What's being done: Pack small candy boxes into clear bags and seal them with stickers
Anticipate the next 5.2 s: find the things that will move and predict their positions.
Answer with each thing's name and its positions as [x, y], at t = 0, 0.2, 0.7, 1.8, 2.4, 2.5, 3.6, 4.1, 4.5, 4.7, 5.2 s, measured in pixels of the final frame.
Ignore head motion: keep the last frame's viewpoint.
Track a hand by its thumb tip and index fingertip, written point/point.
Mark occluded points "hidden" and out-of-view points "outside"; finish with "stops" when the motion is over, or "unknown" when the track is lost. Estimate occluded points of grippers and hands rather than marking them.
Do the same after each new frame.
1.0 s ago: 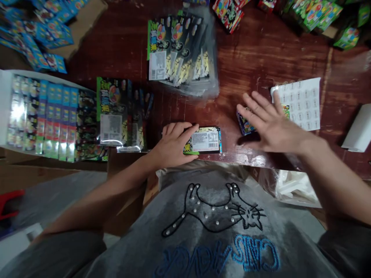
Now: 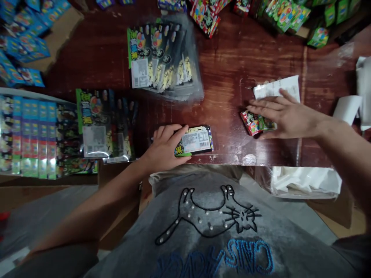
clear bag with black and green printed card: [187, 142] [190, 140] [189, 142] [189, 137] [210, 125] [213, 129] [215, 130] [221, 134] [238, 143] [237, 143] [243, 140]
small red candy box: [250, 122] [235, 123] [215, 140] hidden hidden hidden hidden hidden hidden hidden hidden
small green candy box: [265, 121] [245, 125] [223, 140] [224, 124] hidden hidden hidden hidden hidden hidden hidden
white sticker sheet: [278, 94] [278, 94] [278, 94] [278, 94] [278, 94] [278, 94] [278, 94] [278, 94] [285, 100] [282, 105] [277, 102]
left hand: [188, 155]/[189, 126] [190, 155]/[189, 125] [190, 156]/[193, 127] [192, 150]/[194, 122] [213, 132]/[199, 100] [212, 127]/[202, 97] [212, 103]/[212, 100] [225, 112]/[221, 113] [252, 122]/[250, 122] [251, 121]/[252, 121] [254, 121]/[259, 119]
right hand: [261, 137]/[249, 106] [234, 139]/[232, 110] [222, 162]/[215, 122] [221, 143]/[219, 110] [225, 125]/[234, 95] [229, 120]/[235, 94] [231, 115]/[228, 102] [238, 116]/[237, 119] [287, 64]/[285, 59] [282, 56]/[281, 53] [296, 108]/[285, 73]

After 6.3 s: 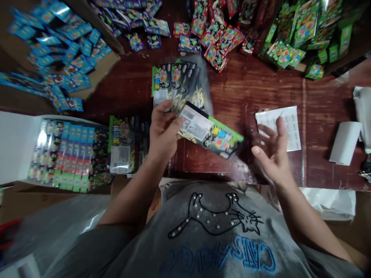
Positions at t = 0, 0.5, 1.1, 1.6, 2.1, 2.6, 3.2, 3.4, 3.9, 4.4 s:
clear bag with black and green printed card: [210, 131] [218, 152] [210, 161] [205, 165] [205, 170] [203, 175] [181, 176] [153, 169] [129, 142] [145, 155]
stack of filled candy bags: [128, 144] [128, 144] [128, 144] [128, 144] [128, 144] [128, 144] [128, 144] [128, 144] [137, 146] [149, 161]
small clear sticker: hidden [254, 117] [245, 116] hidden hidden hidden hidden hidden hidden hidden
left hand: [191, 123]/[183, 108] [212, 151]/[209, 132] [203, 147]/[198, 136] [201, 146]/[201, 141] [202, 148]/[201, 147] [203, 156]/[203, 153] [181, 156]/[183, 153] [149, 178]/[126, 164] [161, 173]/[138, 163] [149, 180]/[135, 170]
right hand: [246, 151]/[271, 117] [227, 144]/[256, 117] [222, 149]/[241, 119] [217, 152]/[234, 123] [215, 148]/[228, 115] [204, 158]/[211, 154] [184, 159]/[184, 154] [147, 140]/[147, 135] [120, 128]/[111, 111] [155, 167]/[146, 131]

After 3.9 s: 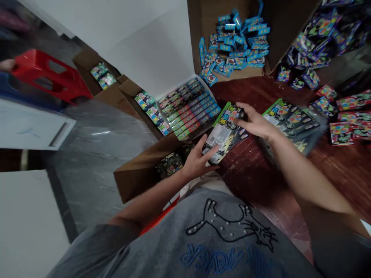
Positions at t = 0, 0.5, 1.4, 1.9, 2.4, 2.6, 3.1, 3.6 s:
clear bag with black and green printed card: [225, 133] [229, 151] [226, 144] [226, 151] [173, 82] [173, 91] [170, 93] hidden
stack of filled candy bags: [227, 140] [230, 159] [226, 153] [227, 164] [178, 95] [178, 101] [174, 104] hidden
candy display box with hinged lid: [188, 108] [188, 108] [188, 108] [188, 108] [188, 108] [188, 108] [194, 119] [196, 116]
left hand: [217, 168]/[217, 150] [209, 166]/[214, 154] [228, 170]/[212, 134] [188, 89]/[179, 89] [189, 111]/[187, 107] [151, 114]/[144, 103] [155, 97]/[158, 92] [132, 90]/[163, 100]
right hand: [233, 122]/[234, 106] [233, 167]/[244, 138] [240, 165]/[236, 134] [244, 164]/[233, 149] [190, 96]/[183, 77] [190, 100]/[177, 86] [175, 110]/[170, 91] [205, 70]/[203, 43]

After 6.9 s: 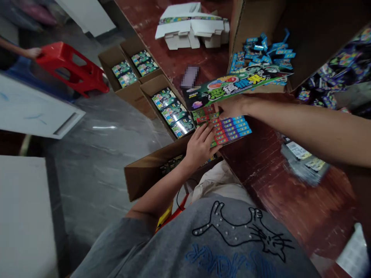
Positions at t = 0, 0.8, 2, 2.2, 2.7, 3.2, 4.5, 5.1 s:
candy display box with hinged lid: [223, 122] [208, 113] stops
clear bag with black and green printed card: hidden [291, 192] [326, 212] [314, 213] [308, 206] [312, 208] [315, 219] [307, 210]
small red candy box: hidden hidden [327, 206] [315, 209] [314, 200] [309, 201] [310, 211] [305, 203]
left hand: [222, 146]/[218, 129] [317, 179]/[308, 185] [338, 229]/[331, 221] [325, 231]/[316, 222] [322, 218]/[316, 213] [318, 220]/[310, 216] [317, 230]/[314, 231] [309, 221]/[304, 218]
right hand: [212, 108]/[220, 108] [331, 204]/[340, 192] [351, 230]/[352, 222] [338, 231]/[335, 226] [330, 219]/[334, 210] [324, 221]/outside [340, 232]/[333, 205] [345, 230]/[330, 218]

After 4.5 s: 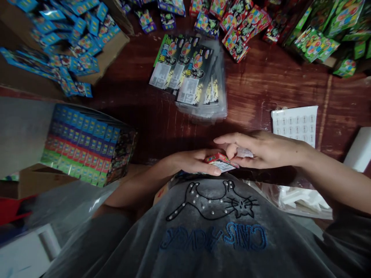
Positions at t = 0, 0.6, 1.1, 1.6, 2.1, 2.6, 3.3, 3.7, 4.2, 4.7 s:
clear bag with black and green printed card: [214, 168] [209, 163] [213, 164] [204, 161] [201, 151] [202, 138] [197, 163] [201, 159] [197, 150] [192, 148]
small red candy box: [216, 158] [213, 151] [217, 154] [211, 147] [209, 123] [196, 112] [210, 148] [220, 145] [221, 146] [216, 141]
left hand: [221, 175]/[231, 168] [216, 170]/[223, 163] [219, 172]/[226, 167] [216, 165]/[223, 157] [219, 134]/[221, 129] [213, 113]/[208, 117] [211, 170]/[210, 165] [215, 155]/[215, 137] [201, 159]/[206, 134] [199, 156]/[200, 130]
right hand: [234, 161]/[213, 146] [234, 159]/[223, 156] [234, 154]/[235, 158] [229, 156]/[222, 153] [233, 134]/[230, 134] [194, 141]/[204, 140] [218, 154]/[210, 149] [223, 152]/[216, 135] [220, 149]/[217, 132] [219, 151]/[214, 138]

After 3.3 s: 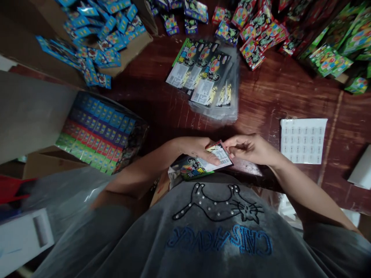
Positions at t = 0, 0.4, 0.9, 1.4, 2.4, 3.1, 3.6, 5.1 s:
clear bag with black and green printed card: [206, 161] [209, 158] [206, 149] [201, 147] [207, 151] [202, 144] [199, 140] [205, 149]
small red candy box: [221, 148] [229, 146] [231, 147] [226, 142] [230, 141] [236, 145] [245, 136] [245, 131]
left hand: [220, 168]/[217, 165] [223, 156]/[224, 139] [208, 159]/[216, 134] [206, 155]/[211, 130] [212, 162]/[216, 132] [207, 153]/[218, 132] [202, 150]/[208, 126] [209, 157]/[218, 133]
right hand: [227, 155]/[219, 149] [231, 153]/[225, 136] [229, 150]/[227, 134] [227, 152]/[224, 139] [232, 141]/[226, 133] [227, 149]/[225, 144] [244, 137]/[244, 129] [236, 153]/[232, 149]

